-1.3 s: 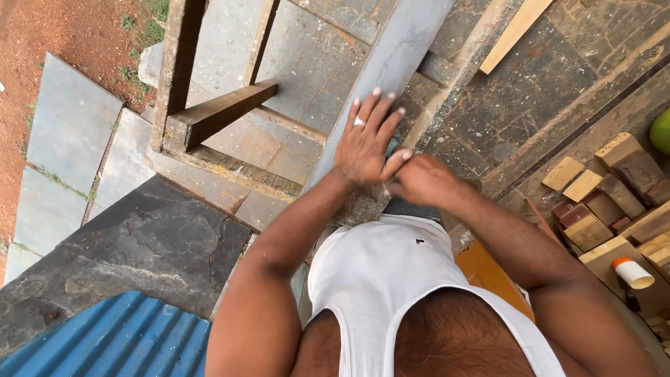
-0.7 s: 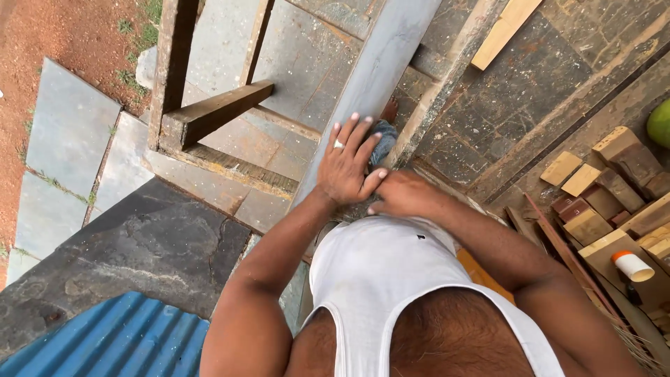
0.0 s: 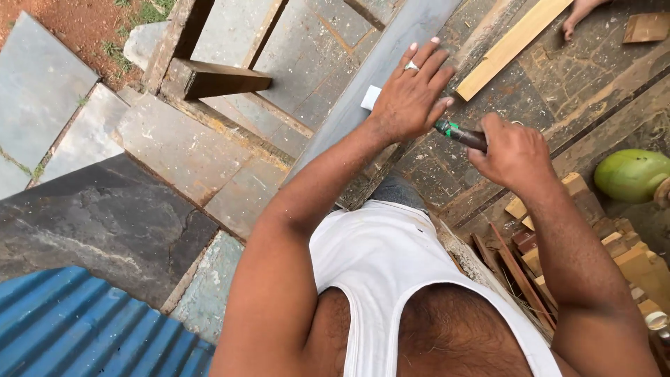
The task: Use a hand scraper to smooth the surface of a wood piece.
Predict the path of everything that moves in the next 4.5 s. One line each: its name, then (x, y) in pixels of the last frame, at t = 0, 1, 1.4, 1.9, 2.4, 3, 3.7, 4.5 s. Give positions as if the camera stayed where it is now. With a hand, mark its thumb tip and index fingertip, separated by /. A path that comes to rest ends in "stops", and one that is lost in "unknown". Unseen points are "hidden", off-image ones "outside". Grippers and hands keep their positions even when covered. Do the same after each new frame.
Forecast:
metal hand scraper with black and green handle: (442, 126) (424, 132) (425, 122) (414, 109) (455, 218) (517, 320) (650, 285) outside
left hand: (450, 97)/(448, 62) (415, 107)/(424, 80) (414, 101)/(430, 69) (359, 134)/(355, 107) (330, 211)/(322, 203) (504, 328)/(525, 328) outside outside
right hand: (472, 151)/(484, 134) (450, 155)/(445, 136) (452, 145)/(447, 128) (429, 167)/(441, 137) (429, 244)/(433, 232) (505, 316)/(521, 313) (638, 301)/(668, 306) outside

